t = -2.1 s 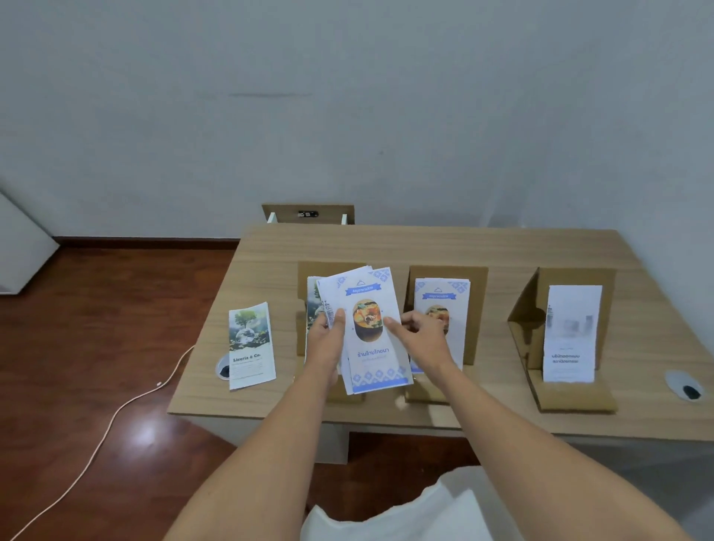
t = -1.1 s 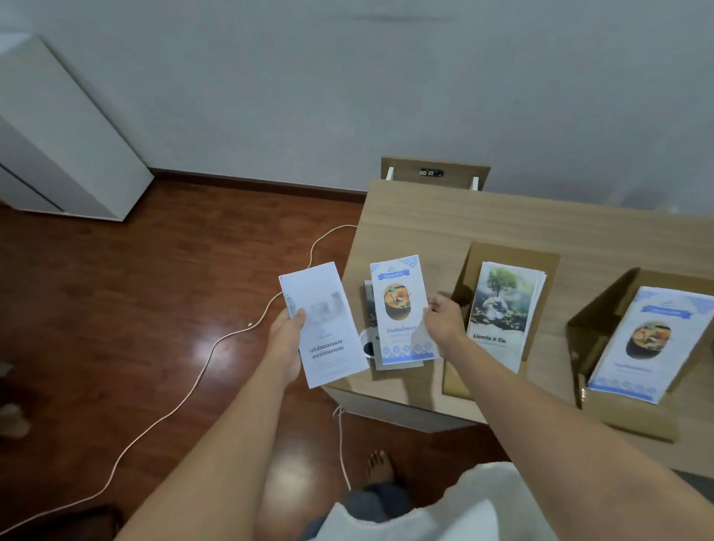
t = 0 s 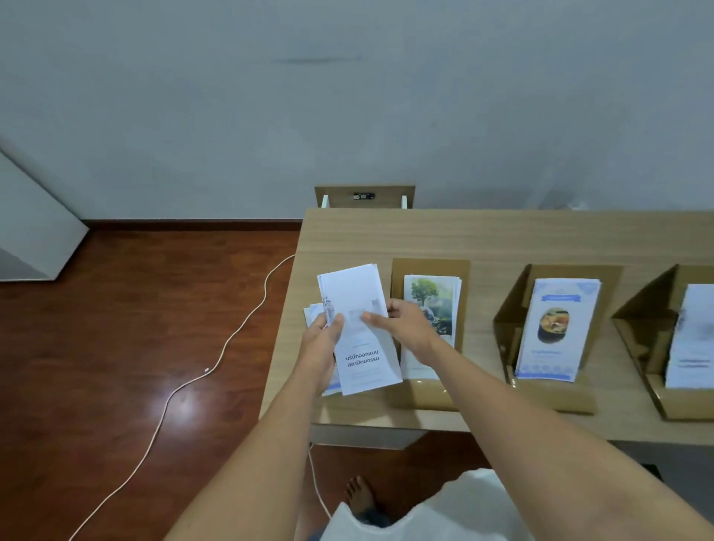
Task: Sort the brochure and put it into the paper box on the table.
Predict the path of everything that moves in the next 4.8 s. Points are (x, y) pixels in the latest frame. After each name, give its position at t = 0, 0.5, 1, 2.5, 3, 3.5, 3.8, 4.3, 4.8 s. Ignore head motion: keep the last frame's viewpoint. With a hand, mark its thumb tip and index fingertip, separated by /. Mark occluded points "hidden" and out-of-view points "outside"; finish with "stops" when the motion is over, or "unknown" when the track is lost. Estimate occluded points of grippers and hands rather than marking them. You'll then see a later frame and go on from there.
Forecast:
bunch of white brochures: (359, 329) (504, 340) (595, 353) (667, 356) (676, 351) (674, 352) (664, 353) (679, 337) (689, 317)
white brochure with black title: hidden hidden hidden hidden hidden hidden (676, 350) (676, 352) (663, 356)
left hand: (343, 318)/(349, 313) (488, 327)/(501, 328) (594, 333)/(591, 334) (670, 335)/(668, 335) (691, 332)/(690, 331) (685, 333)/(686, 334) (682, 328)/(687, 330) (671, 329)/(665, 331) (650, 337)/(647, 338)
right hand: (364, 318)/(368, 316) (534, 328)/(525, 327) (643, 345)/(635, 344) outside outside outside outside outside outside

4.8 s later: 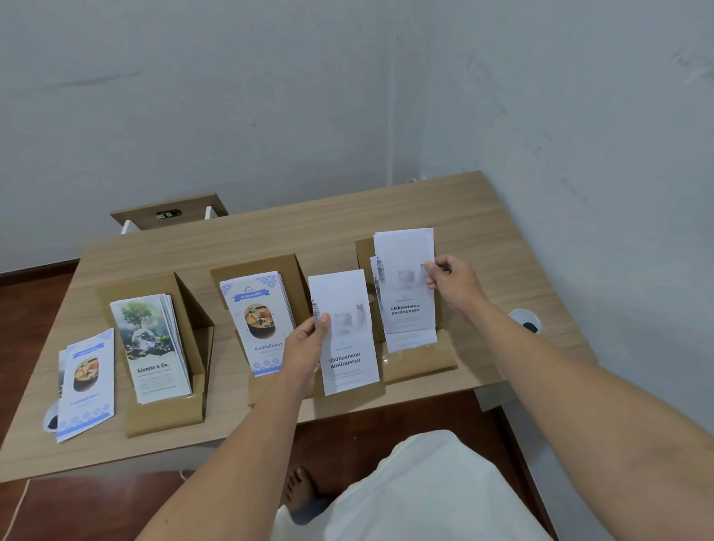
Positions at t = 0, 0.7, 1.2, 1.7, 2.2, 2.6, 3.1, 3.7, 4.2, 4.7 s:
bunch of white brochures: (406, 283) (400, 299) (402, 298) (406, 302) (406, 302) (406, 302) (406, 302) hidden hidden hidden
white brochure with black title: (345, 331) (348, 334) (347, 331) (341, 323) (287, 338) (193, 370) (30, 423) (54, 395) (80, 387) (74, 400)
left hand: (327, 317)/(334, 317) (332, 319)/(340, 320) (332, 315)/(339, 316) (324, 306)/(332, 308) (270, 324)/(278, 320) (174, 371)/(181, 362) (4, 432)/(14, 419) (26, 420)/(36, 402) (61, 401)/(60, 393) (69, 392)/(80, 387)
right hand: (428, 264)/(428, 267) (422, 280)/(423, 284) (427, 294)/(432, 288) (396, 304)/(389, 323) (296, 328)/(300, 332) (198, 359)/(207, 364) (45, 407)/(53, 415) (71, 376)/(71, 377) (84, 382)/(105, 368) (74, 394)/(77, 392)

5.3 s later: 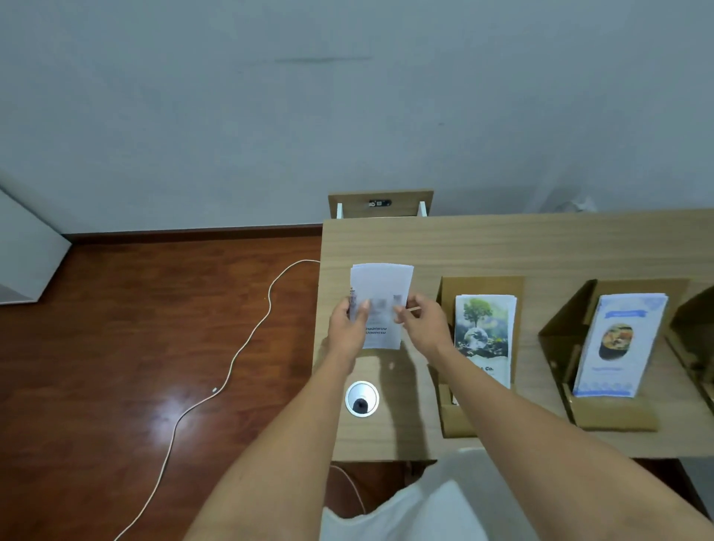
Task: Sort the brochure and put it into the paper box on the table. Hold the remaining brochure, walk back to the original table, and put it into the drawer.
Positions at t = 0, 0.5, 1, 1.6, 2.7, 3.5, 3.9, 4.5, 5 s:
white brochure with black title: (379, 307) (380, 324) (383, 314) (376, 313) (149, 342) (190, 245) (205, 202) (228, 136) (306, 102)
left hand: (367, 304)/(367, 305) (365, 320)/(362, 325) (363, 314)/(365, 314) (358, 314)/(364, 319) (113, 323)/(131, 334) (168, 239)/(179, 242) (187, 195)/(196, 198) (216, 128)/(223, 130) (298, 92)/(302, 95)
right hand: (399, 309)/(397, 310) (402, 324)/(397, 322) (408, 315)/(396, 310) (394, 314)/(393, 309) (166, 326)/(167, 339) (194, 234)/(207, 246) (213, 195)/(210, 197) (235, 133)/(233, 135) (313, 101)/(310, 105)

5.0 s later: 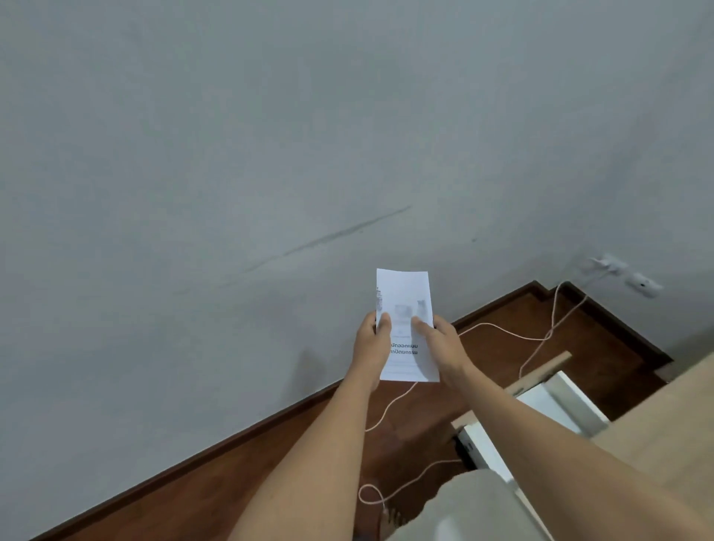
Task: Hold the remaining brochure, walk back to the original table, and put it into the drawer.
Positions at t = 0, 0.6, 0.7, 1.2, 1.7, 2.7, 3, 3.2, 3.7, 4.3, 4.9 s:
white brochure with black title: (405, 326) (455, 255) (456, 241) (510, 223) (675, 247) outside outside outside (659, 295) (650, 327) (643, 368)
left hand: (387, 315)/(397, 319) (443, 270)/(448, 279) (446, 261)/(450, 269) (505, 249)/(508, 257) (655, 279)/(655, 289) outside (700, 439)/(683, 430) (707, 446)/(700, 460) (675, 458)/outside (674, 461)/outside (676, 465)/outside
right hand: (415, 320)/(406, 322) (466, 283)/(460, 287) (470, 276)/(465, 281) (525, 263)/(519, 266) (674, 303)/(663, 304) outside (633, 423)/(621, 420) (605, 408)/(600, 401) (552, 379)/(541, 378) (543, 402)/(536, 396) (567, 440)/(558, 447)

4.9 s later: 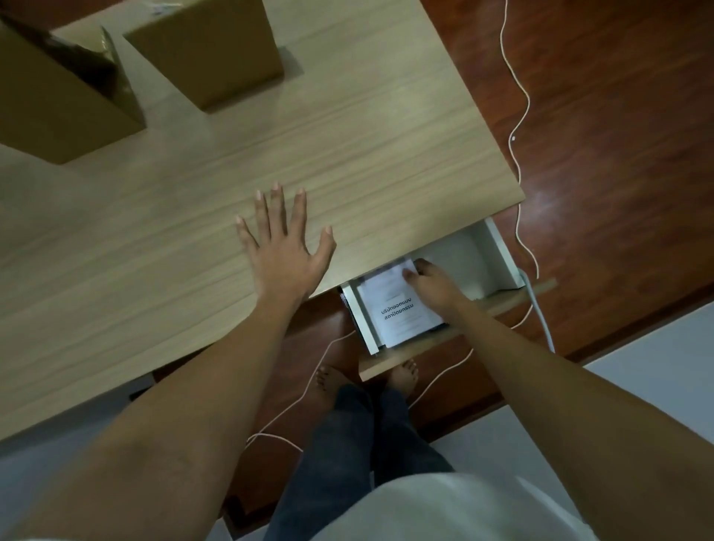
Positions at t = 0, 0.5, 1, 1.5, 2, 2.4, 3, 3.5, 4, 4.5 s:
white brochure with black title: (397, 303) (394, 301) (396, 306) (413, 301) (413, 301) (413, 301) (413, 301) (413, 301) hidden hidden
white desk drawer with wooden front: (440, 292) (440, 292) (440, 292) (437, 293) (433, 291) (425, 287) (428, 279) (419, 269) (406, 263) (405, 262)
right hand: (404, 268)/(403, 268) (408, 282)/(412, 271) (410, 291)/(408, 285) (448, 302)/(451, 298) (460, 324)/(472, 263) (460, 304)/(472, 237) (477, 280)/(487, 208) (484, 235)/(472, 184) (452, 240)/(459, 171) (456, 245)/(456, 173)

